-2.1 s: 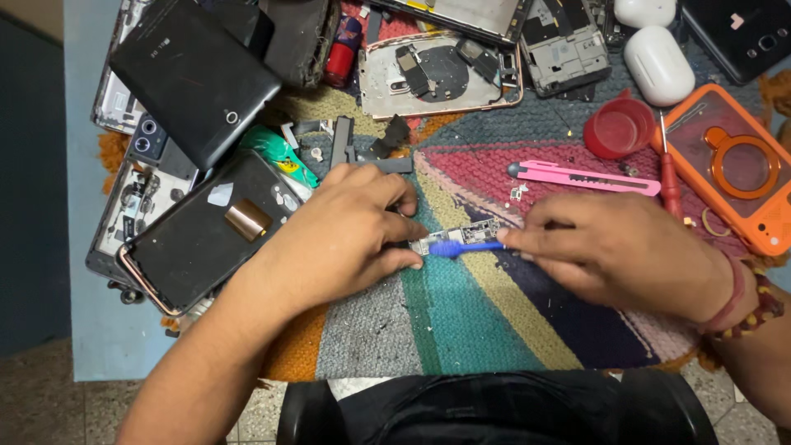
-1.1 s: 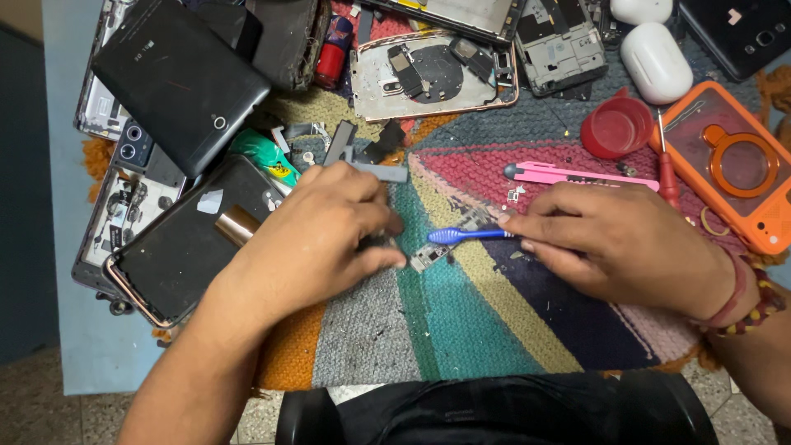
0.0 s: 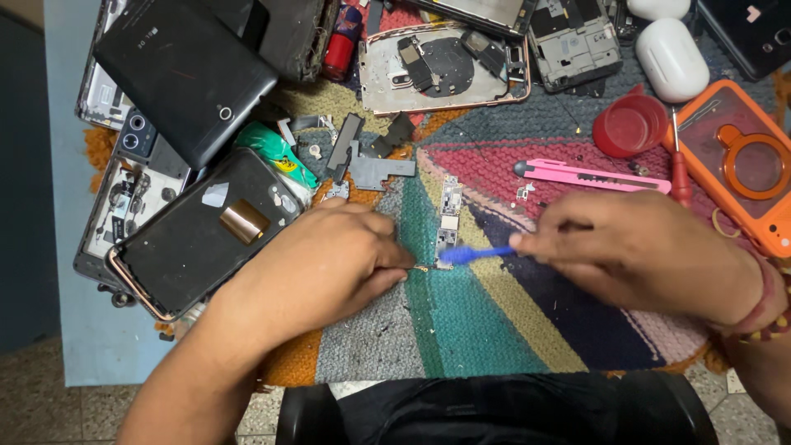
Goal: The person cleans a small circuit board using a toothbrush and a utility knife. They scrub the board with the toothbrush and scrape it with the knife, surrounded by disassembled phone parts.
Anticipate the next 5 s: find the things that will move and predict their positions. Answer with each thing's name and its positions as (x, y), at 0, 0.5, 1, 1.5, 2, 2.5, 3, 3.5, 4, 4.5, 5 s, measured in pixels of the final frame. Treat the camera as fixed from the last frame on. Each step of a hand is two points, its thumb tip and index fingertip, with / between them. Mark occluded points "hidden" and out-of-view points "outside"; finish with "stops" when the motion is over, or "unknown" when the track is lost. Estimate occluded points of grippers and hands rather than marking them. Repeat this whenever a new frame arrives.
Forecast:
blue and pink toothbrush: (493, 252) (492, 231) (482, 257) (483, 230) (475, 261) (482, 214) (476, 245) (480, 223) (480, 212) (478, 224) (476, 247)
left hand: (398, 285)/(406, 270) (374, 296)/(405, 275) (398, 281)/(379, 286) (397, 282)/(388, 282) (394, 285)/(403, 272) (394, 284)/(400, 276) (394, 286)/(400, 274) (395, 284)/(401, 273) (395, 283)/(404, 273) stops
right hand: (561, 263)/(510, 248) (555, 246)/(516, 231) (551, 269)/(496, 253) (544, 251)/(500, 230) (537, 269)/(493, 256) (539, 235)/(500, 213) (544, 256)/(492, 241) (539, 249)/(494, 227) (544, 238)/(500, 213) (551, 248)/(499, 221) (546, 261)/(495, 243)

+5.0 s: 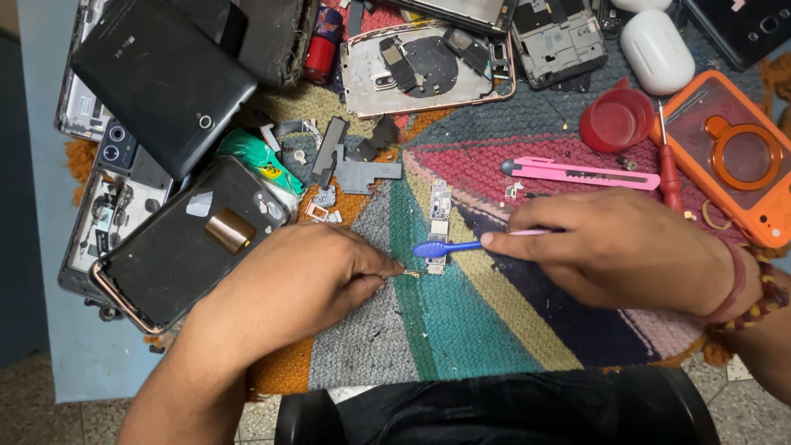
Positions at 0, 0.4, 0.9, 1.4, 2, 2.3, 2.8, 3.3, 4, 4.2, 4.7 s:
blue and pink toothbrush: (467, 246) (469, 245) (472, 220) (470, 250) (476, 225) (485, 185) (484, 216) (489, 246) (494, 228) (489, 238) (500, 218)
small narrow circuit board: (439, 227) (439, 227) (439, 228) (441, 227) (456, 248) (448, 248) (451, 245) (450, 247) (450, 249) (449, 248) (444, 247)
pink utility knife: (581, 174) (581, 174) (581, 174) (581, 174) (581, 174) (581, 174) (581, 174) (581, 174) (581, 174) (581, 174) (565, 161)
left hand: (380, 286)/(398, 270) (381, 288)/(400, 270) (381, 286)/(396, 273) (380, 286)/(404, 267) (375, 287)/(391, 270) (371, 291)/(381, 275) (377, 290)/(376, 271) (379, 292)/(376, 271) (388, 290)/(393, 277) (386, 285)/(389, 274) (379, 256)/(385, 244)
right hand: (539, 258)/(486, 241) (544, 256)/(499, 239) (541, 231)/(499, 219) (533, 251)/(487, 245) (542, 238)/(513, 225) (552, 211)/(525, 189) (557, 234)/(527, 215) (557, 260)/(518, 246) (569, 243)/(527, 227) (569, 250)/(524, 240) (583, 219)/(537, 207)

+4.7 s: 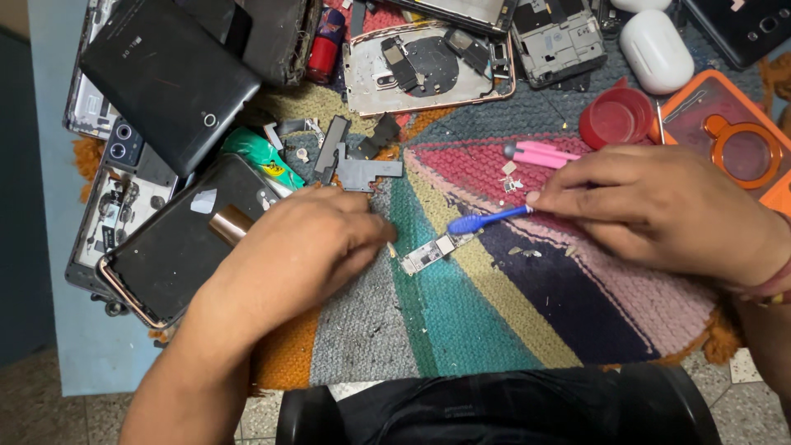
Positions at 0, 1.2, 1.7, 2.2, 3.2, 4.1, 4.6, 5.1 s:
blue and pink toothbrush: (499, 216) (481, 243) (483, 218) (478, 262) (481, 247) (479, 247) (483, 216) (479, 252)
left hand: (379, 254)/(385, 242) (391, 292)/(377, 275) (394, 294)/(382, 275) (393, 293)/(383, 276) (393, 290)/(383, 273) (393, 290)/(380, 273) stops
right hand: (582, 217)/(536, 205) (552, 251)/(507, 239) (556, 234)/(512, 216) (542, 266)/(501, 256) (549, 260)/(502, 246) (559, 265)/(505, 246) (559, 235)/(510, 214) (553, 262)/(506, 252)

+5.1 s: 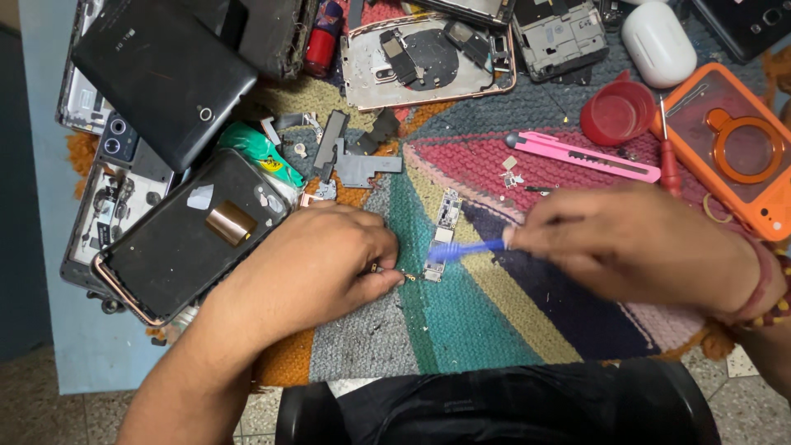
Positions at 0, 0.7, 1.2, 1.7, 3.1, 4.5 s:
blue and pink toothbrush: (482, 247) (485, 219) (478, 263) (485, 216) (481, 230) (478, 251)
right hand: (557, 258)/(510, 248) (555, 242)/(513, 220) (543, 270)/(498, 261) (553, 230)/(515, 219) (545, 249)/(498, 227) (550, 265)/(500, 248)

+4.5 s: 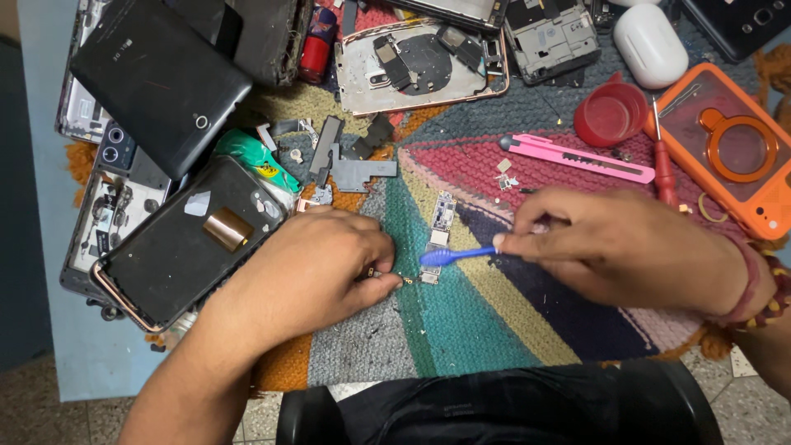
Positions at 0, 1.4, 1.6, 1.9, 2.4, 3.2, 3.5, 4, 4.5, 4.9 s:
blue and pink toothbrush: (473, 252) (473, 232) (474, 218) (474, 221) (472, 237) (472, 241) (469, 249) (477, 214) (477, 254) (482, 222)
right hand: (545, 265)/(495, 250) (540, 249)/(499, 236) (548, 245)/(497, 224) (545, 247)/(505, 230) (541, 251)/(496, 235) (535, 253)/(496, 238) (534, 259)/(493, 245) (543, 242)/(499, 226) (553, 260)/(501, 244) (553, 245)/(509, 228)

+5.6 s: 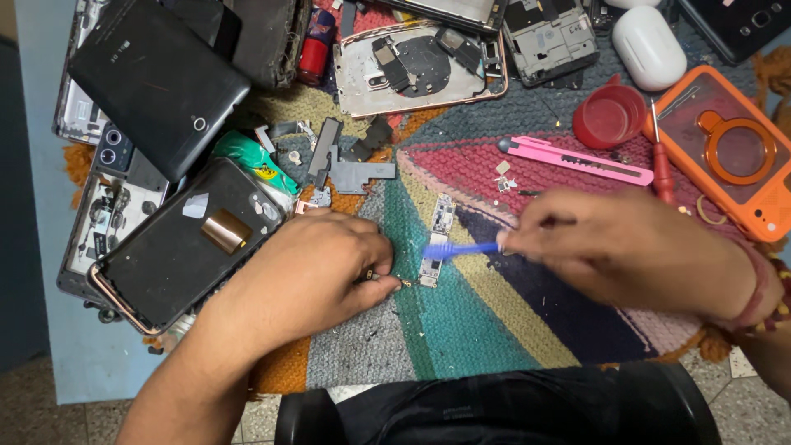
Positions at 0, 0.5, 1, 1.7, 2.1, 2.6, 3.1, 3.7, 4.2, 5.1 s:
blue and pink toothbrush: (477, 248) (478, 239) (480, 223) (480, 250) (482, 241) (482, 261) (483, 251) (481, 243) (477, 243) (478, 251)
gray notched metal plate: (358, 174) (358, 174) (358, 174) (358, 174) (358, 174) (348, 164) (336, 154) (331, 155) stops
left hand: (393, 292)/(373, 275) (393, 294)/(381, 276) (420, 313)/(428, 289) (430, 299)/(409, 299) (424, 299)/(420, 270) (430, 292)/(438, 211) (426, 305)/(438, 211) (438, 291)/(450, 195) (420, 295)/(419, 175) (422, 293)/(417, 168)
right hand: (543, 263)/(500, 249) (545, 253)/(508, 239) (546, 246)/(510, 228) (548, 259)/(503, 241) (548, 255)/(513, 239) (554, 268)/(505, 253) (553, 263)/(507, 246) (542, 256)/(509, 238) (544, 255)/(500, 243) (541, 261)/(501, 251)

